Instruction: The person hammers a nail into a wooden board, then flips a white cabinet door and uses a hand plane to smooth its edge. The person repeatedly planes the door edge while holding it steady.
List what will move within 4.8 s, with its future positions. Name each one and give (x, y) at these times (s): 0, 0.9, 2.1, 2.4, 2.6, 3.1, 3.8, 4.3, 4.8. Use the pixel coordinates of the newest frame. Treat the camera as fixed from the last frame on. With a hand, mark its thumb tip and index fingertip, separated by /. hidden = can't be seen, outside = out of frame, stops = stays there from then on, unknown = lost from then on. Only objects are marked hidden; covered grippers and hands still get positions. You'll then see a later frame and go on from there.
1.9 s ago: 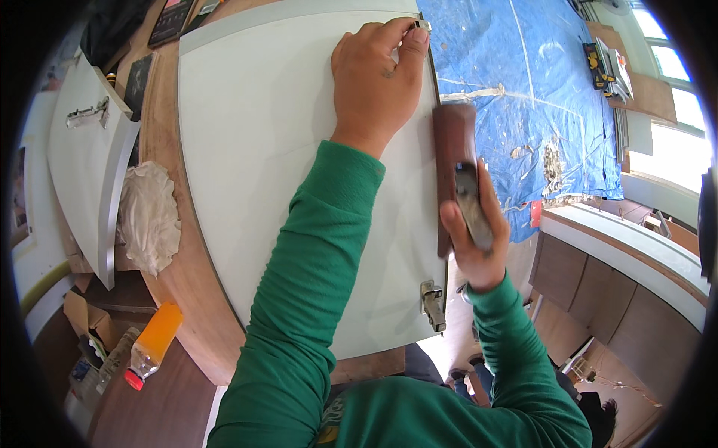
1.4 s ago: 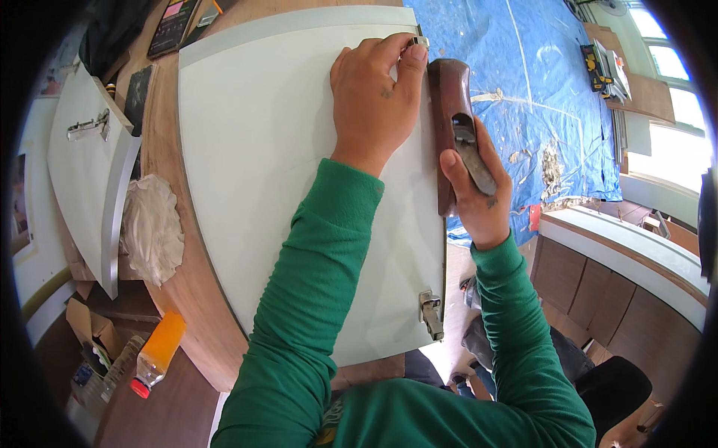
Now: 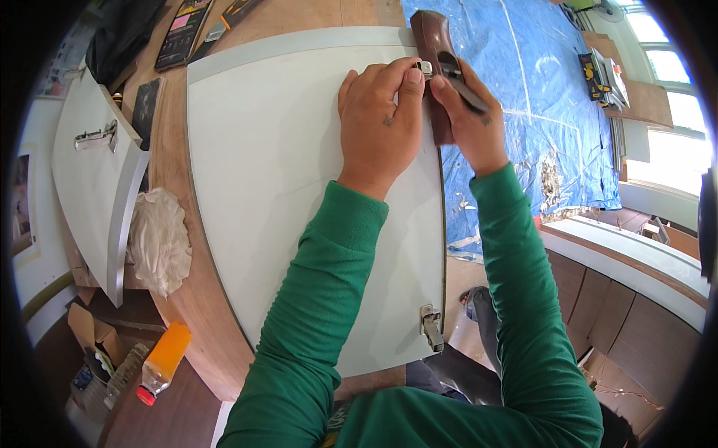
reddish-brown wooden hand plane: (439, 73) (438, 83) (454, 240) (457, 164) (458, 223) (449, 158) (437, 66) (466, 170) (453, 247)
left hand: (418, 74)/(419, 69) (403, 69)/(407, 64) (407, 67)/(416, 72) (406, 66)/(416, 74) (406, 66)/(416, 77) (402, 65)/(414, 85) (387, 63)/(412, 76) (392, 62)/(413, 79) (395, 59)/(406, 65)
right hand: (437, 80)/(444, 61) (432, 89)/(437, 73) (442, 268)/(472, 221) (446, 190)/(471, 148) (447, 252)/(474, 207) (440, 183)/(464, 139) (433, 77)/(443, 54) (461, 202)/(478, 157) (442, 276)/(469, 229)

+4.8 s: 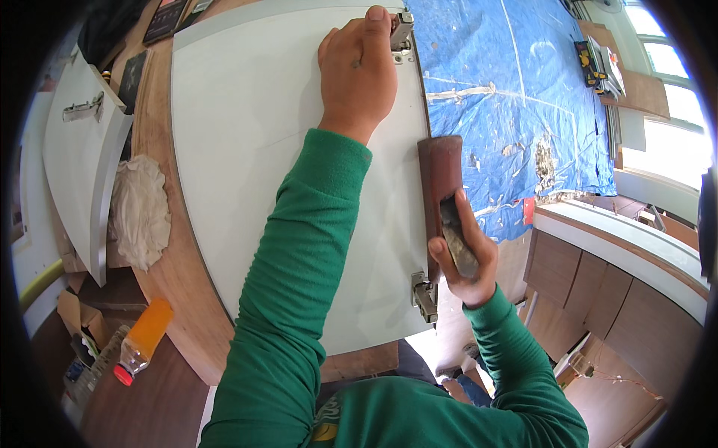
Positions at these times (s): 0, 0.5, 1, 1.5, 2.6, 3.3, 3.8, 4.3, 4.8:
reddish-brown wooden hand plane: (445, 208) (439, 121) (426, 44) (455, 102) (438, 107) (458, 153) (446, 181) (436, 52) (451, 186)
left hand: (378, 9)/(391, 23) (373, 11)/(398, 37) (367, 12)/(394, 30) (373, 10)/(397, 42) (370, 13)/(399, 40) (375, 10)/(402, 35) (366, 8)/(395, 42) (371, 8)/(403, 38) (372, 11)/(400, 31)
right hand: (434, 241)/(463, 189) (429, 146)/(454, 102) (418, 50)/(435, 28) (452, 126)/(468, 87) (428, 132)/(454, 91) (457, 183)/(477, 135) (437, 215)/(463, 164) (433, 61)/(450, 43) (442, 215)/(470, 164)

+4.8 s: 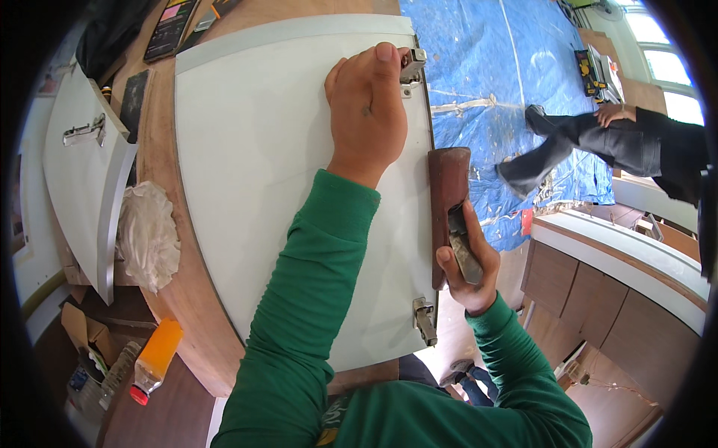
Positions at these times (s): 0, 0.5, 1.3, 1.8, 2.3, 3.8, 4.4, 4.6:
reddish-brown wooden hand plane: (452, 217) (444, 151) (443, 136) (444, 229) (438, 210) (433, 87) (424, 43) (461, 25)
left hand: (383, 47)/(408, 63) (378, 46)/(406, 64) (383, 45)/(410, 67) (381, 43)/(408, 69) (390, 42)/(402, 58) (382, 46)/(407, 65) (366, 46)/(400, 62) (375, 42)/(399, 63)
right hand: (442, 245)/(471, 196) (433, 178)/(460, 131) (433, 162)/(458, 117) (426, 266)/(458, 210) (423, 246)/(462, 188) (421, 101)/(447, 64) (421, 38)/(437, 20) (460, 15)/(456, 13)

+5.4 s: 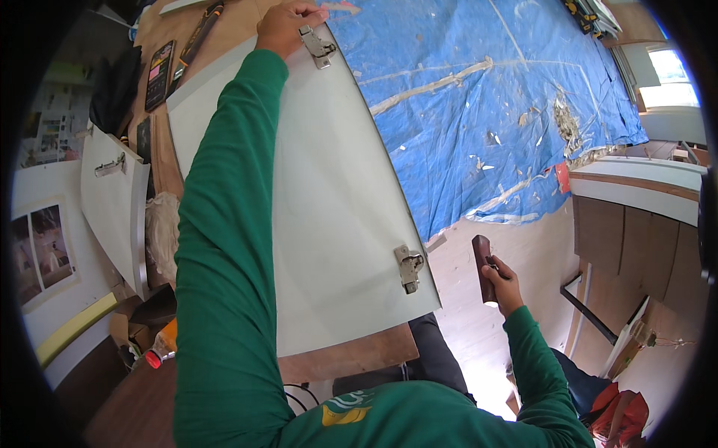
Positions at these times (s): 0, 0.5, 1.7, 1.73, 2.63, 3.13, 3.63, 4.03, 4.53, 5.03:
reddish-brown wooden hand plane: (486, 269) (478, 274) (473, 289) (473, 290) (484, 279) (509, 286) (545, 286) (609, 304) (632, 362) (610, 341)
left hand: (323, 14)/(318, 14) outside/(289, 11) (345, 74)/(331, 83) (339, 78)/(328, 90) (344, 83)/(333, 81) (353, 335)/(358, 317) (400, 351)/(412, 343) (549, 354)/(555, 327) (634, 375)/(653, 369) (652, 316)/(662, 310)
right hand: (484, 269)/(489, 257) (476, 278)/(482, 260) (470, 293)/(477, 273) (470, 294)/(478, 275) (488, 286)/(490, 262) (510, 291)/(509, 267) (559, 287)/(539, 274) (631, 313)/(603, 286) (596, 393)/(663, 328) (588, 370)/(642, 296)

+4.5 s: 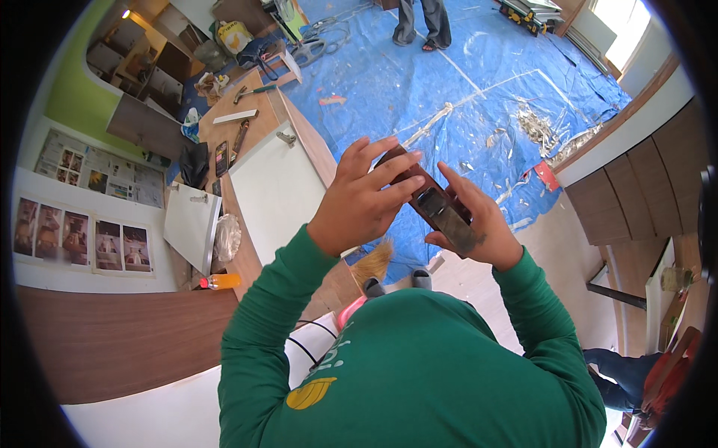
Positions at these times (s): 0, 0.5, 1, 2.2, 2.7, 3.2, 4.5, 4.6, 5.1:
reddish-brown wooden hand plane: (427, 199) (432, 208) (436, 220) (439, 216) (435, 224) (416, 184) (424, 196) (416, 193) (409, 231)
left hand: (400, 194)/(412, 179) (410, 162)/(422, 154) (417, 206)/(420, 207) (415, 203)/(432, 165) (416, 245)/(411, 201) (412, 214)/(394, 191) (424, 251)/(399, 207) (419, 246)/(397, 214) (375, 241)/(367, 226)
right hand: (428, 244)/(442, 163) (431, 239)/(448, 169) (426, 243)/(436, 179) (444, 212)/(442, 194) (450, 195)/(421, 215) (429, 192)/(406, 198) (429, 218)/(406, 193) (422, 213)/(401, 198) (439, 200)/(407, 236)

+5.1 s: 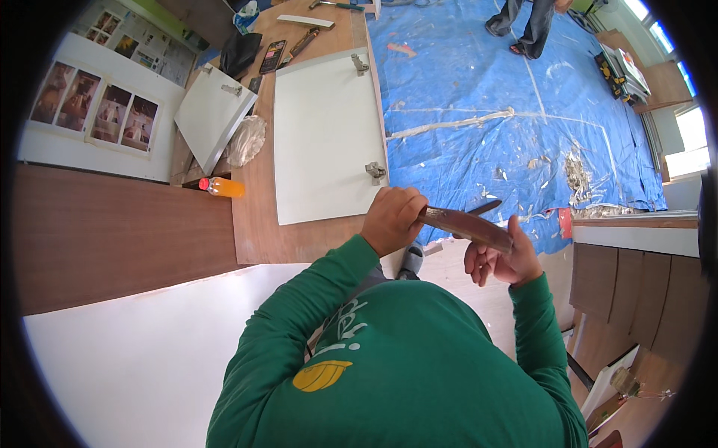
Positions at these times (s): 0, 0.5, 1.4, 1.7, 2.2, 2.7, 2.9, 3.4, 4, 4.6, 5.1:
reddish-brown wooden hand plane: (466, 225) (446, 220) (410, 233) (402, 220) (398, 224) (400, 222) (401, 223) (404, 222) (404, 215) (398, 198) (393, 163)
left hand: (420, 216)/(426, 199) (388, 205)/(408, 178) (365, 79)/(362, 75) (367, 81)/(364, 76) (366, 81)/(366, 78) (366, 81)/(365, 79) (366, 82)/(365, 79) (371, 85)/(369, 82) (372, 85)/(368, 83) (370, 84)/(369, 84) (366, 83)/(368, 82)
right hand: (511, 212)/(460, 228) (458, 234)/(452, 232) (391, 251)/(417, 238) (386, 245)/(414, 220) (385, 248)/(412, 224) (387, 246)/(412, 221) (388, 246)/(413, 223) (390, 238)/(409, 225) (388, 232)/(411, 216) (387, 211)/(403, 196) (384, 176)/(398, 166)

